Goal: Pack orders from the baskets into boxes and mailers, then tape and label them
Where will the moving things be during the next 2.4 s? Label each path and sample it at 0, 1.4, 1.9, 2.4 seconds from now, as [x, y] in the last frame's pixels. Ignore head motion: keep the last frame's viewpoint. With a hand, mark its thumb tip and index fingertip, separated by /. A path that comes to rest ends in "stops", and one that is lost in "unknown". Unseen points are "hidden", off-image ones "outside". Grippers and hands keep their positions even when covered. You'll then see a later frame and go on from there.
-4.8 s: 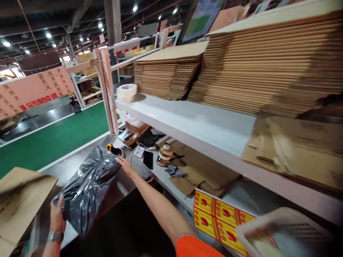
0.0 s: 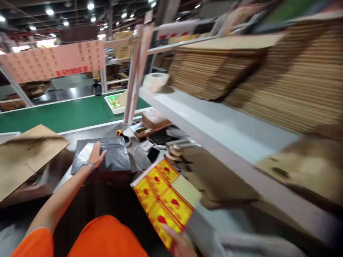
sheet of yellow and red fragile stickers: [163, 200] [114, 182] [106, 191] [73, 189]
right hand: [162, 222]/[159, 211] [114, 183]/[110, 178] [114, 175]/[115, 181] [122, 146]/[121, 145]

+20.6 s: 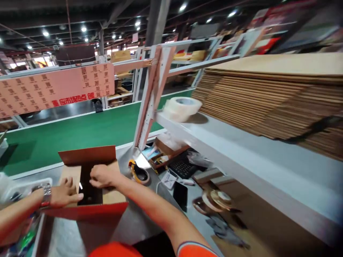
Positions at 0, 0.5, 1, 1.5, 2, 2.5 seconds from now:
left hand: [82, 197]/[76, 194] [85, 197]/[78, 189] [77, 192]/[81, 179] [89, 222]/[91, 185] [81, 221]/[89, 184] [70, 217]/[85, 183]
right hand: [92, 183]/[94, 181] [96, 158]/[91, 156] [107, 174]/[101, 173] [109, 174]/[114, 160] [118, 168]/[118, 160] [130, 177]/[131, 172]

